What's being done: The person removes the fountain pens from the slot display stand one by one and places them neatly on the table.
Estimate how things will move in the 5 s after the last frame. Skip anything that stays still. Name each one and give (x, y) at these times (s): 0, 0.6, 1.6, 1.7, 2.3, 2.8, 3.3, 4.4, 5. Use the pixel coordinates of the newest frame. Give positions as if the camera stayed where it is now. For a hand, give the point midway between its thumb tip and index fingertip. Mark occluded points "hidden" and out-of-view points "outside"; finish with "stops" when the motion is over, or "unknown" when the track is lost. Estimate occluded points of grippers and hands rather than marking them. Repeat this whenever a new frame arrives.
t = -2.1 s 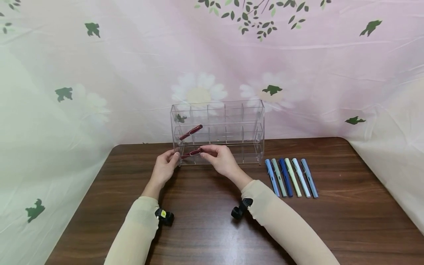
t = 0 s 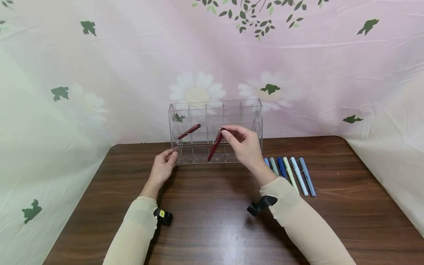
dark red fountain pen: (215, 145) (233, 149) (270, 157) (273, 158) (290, 162) (304, 168) (315, 172) (317, 178) (318, 184)
right hand: (225, 131) (240, 131) (276, 137) (280, 138) (298, 141) (313, 146) (320, 151) (317, 158) (317, 162)

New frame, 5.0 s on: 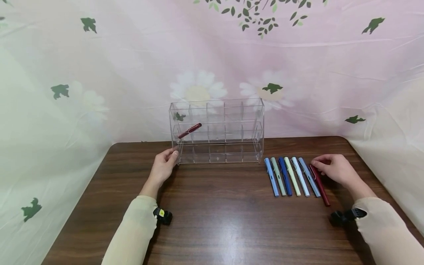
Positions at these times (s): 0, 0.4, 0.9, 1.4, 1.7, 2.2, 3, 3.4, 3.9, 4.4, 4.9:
right hand: (319, 162) (318, 162) (317, 158) (315, 149) (306, 144) (283, 140) (244, 136) (230, 133) (215, 128) (205, 125) (199, 126)

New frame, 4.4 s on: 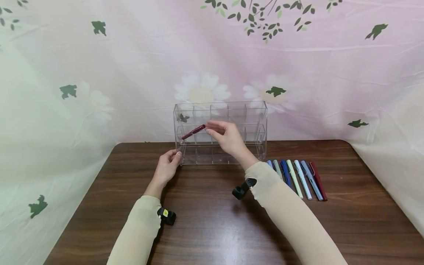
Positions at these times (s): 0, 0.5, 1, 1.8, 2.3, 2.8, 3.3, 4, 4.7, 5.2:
dark red fountain pen: (194, 132) (194, 131) (196, 129) (208, 122) (222, 128) (240, 130) (255, 134) (279, 139) (303, 149) (323, 160)
right hand: (209, 127) (203, 128) (205, 126) (219, 114) (231, 113) (248, 111) (264, 114) (290, 120) (316, 129) (333, 140)

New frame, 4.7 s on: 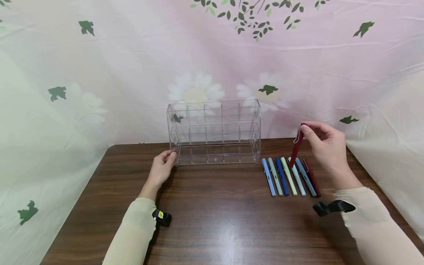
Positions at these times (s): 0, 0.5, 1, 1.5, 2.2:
dark red fountain pen: (296, 146) (316, 157) (324, 173) (324, 178) (321, 178)
right hand: (308, 126) (325, 137) (327, 153) (325, 158) (321, 159)

